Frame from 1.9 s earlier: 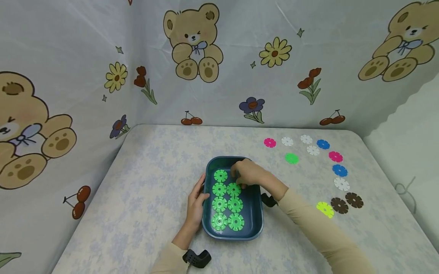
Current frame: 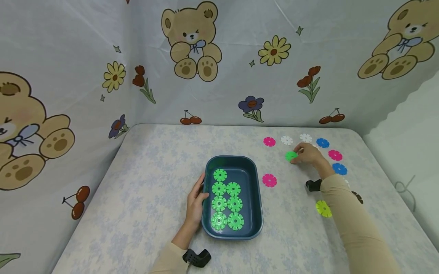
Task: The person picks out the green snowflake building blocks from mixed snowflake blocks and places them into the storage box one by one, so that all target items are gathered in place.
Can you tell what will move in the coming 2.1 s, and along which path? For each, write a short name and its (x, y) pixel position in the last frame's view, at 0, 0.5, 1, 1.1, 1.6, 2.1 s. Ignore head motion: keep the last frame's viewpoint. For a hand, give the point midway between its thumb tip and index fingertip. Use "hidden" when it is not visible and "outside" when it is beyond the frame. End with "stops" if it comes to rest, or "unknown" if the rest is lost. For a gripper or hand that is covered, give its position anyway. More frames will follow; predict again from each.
green snowflake block: (292, 157) (289, 152) (254, 155) (247, 159) (234, 173) (233, 174)
right hand: (297, 157) (296, 149) (261, 152) (254, 155) (239, 169) (242, 171)

